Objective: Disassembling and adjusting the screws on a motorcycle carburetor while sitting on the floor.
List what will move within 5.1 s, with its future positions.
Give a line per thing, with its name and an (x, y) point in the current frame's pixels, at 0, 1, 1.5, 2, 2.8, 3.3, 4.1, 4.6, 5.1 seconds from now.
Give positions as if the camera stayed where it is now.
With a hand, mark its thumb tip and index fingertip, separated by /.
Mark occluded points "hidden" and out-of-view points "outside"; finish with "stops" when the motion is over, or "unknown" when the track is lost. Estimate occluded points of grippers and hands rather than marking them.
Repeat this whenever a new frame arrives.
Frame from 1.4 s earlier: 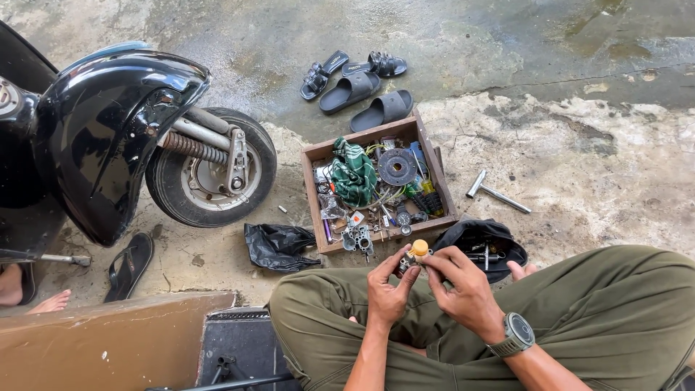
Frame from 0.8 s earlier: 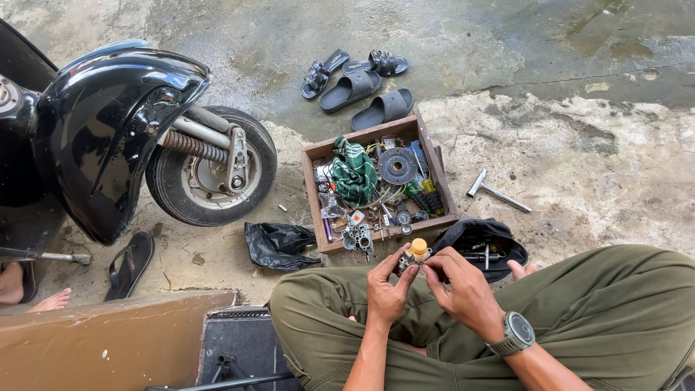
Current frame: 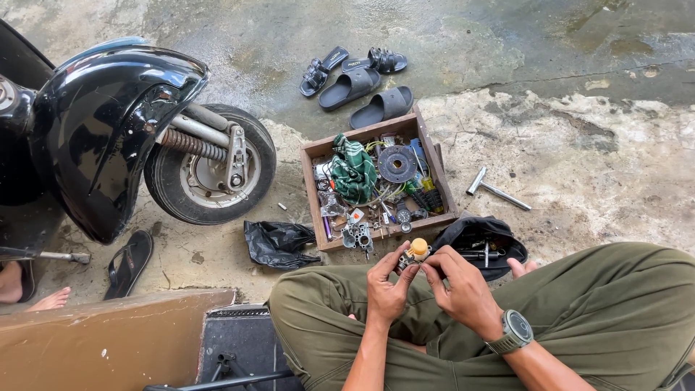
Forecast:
metal carburetor part with yellow float: (414, 254) (414, 252) (415, 251) (414, 250) (415, 251) (419, 254) (413, 258) (421, 254) (405, 239)
small thin metal tool: hidden hidden hidden hidden hidden hidden (476, 267) (459, 245) (449, 246)
left hand: (420, 268)/(411, 244) (420, 267)/(411, 243) (421, 267)/(412, 243) (419, 266)/(411, 243) (421, 266)/(413, 242) (427, 268)/(416, 247) (408, 278)/(408, 253) (412, 273)/(416, 247) (391, 246)/(399, 233)
right hand: (426, 271)/(426, 265) (428, 271)/(424, 258) (428, 271)/(425, 259) (429, 269)/(426, 259) (428, 269)/(426, 259) (430, 261)/(428, 260) (464, 263)/(465, 254) (467, 254)/(468, 245) (456, 241)/(451, 235)

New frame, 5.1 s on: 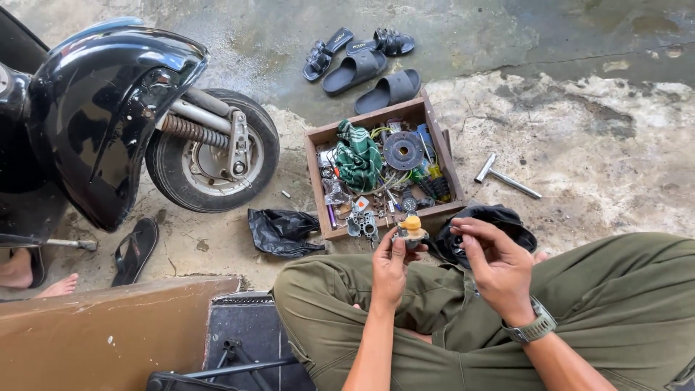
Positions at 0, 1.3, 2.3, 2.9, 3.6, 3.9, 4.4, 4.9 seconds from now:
metal carburetor part with yellow float: (412, 231) (421, 235) (421, 237) stops
left hand: (398, 239)/(405, 225) (422, 250)/(417, 230) (422, 248)/(416, 227) (421, 248)/(416, 229) (420, 245)/(415, 222) (417, 248)/(413, 226) stops
right hand: (465, 234)/(460, 228) (453, 244)/(458, 229) (445, 250)/(445, 239) (442, 251)/(443, 241) (441, 245)/(440, 238) (442, 247)/(440, 241) (440, 251)/(441, 246) (438, 252)/(439, 246)

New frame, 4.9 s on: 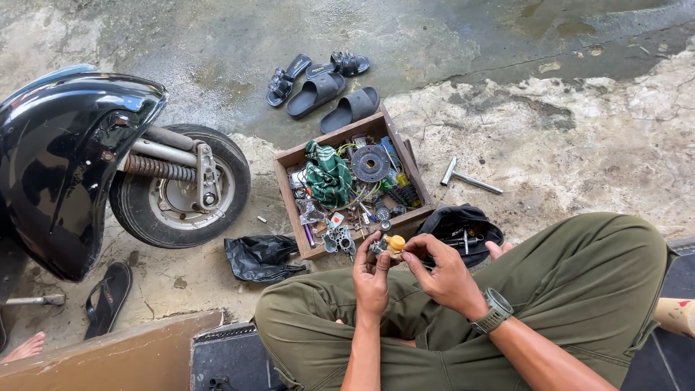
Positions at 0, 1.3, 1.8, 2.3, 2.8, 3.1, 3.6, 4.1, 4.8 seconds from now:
metal carburetor part with yellow float: (389, 247) (389, 243) (386, 242) (383, 244) (384, 248) (389, 256) (392, 262) stops
left hand: (384, 254)/(377, 232) (388, 252)/(378, 228) (383, 250)/(373, 226) (375, 250)/(370, 229) (369, 249)/(371, 225) (373, 254)/(380, 227) (374, 258)/(390, 233) (377, 259)/(389, 234) (385, 269)/(385, 244)
right hand: (405, 256)/(405, 250) (405, 252)/(404, 247) (407, 250)/(407, 246) (408, 246)/(408, 244) (419, 239)/(419, 235) (412, 244)/(417, 241) (411, 249)/(414, 247) (416, 248)/(419, 246) (411, 257)/(412, 254)

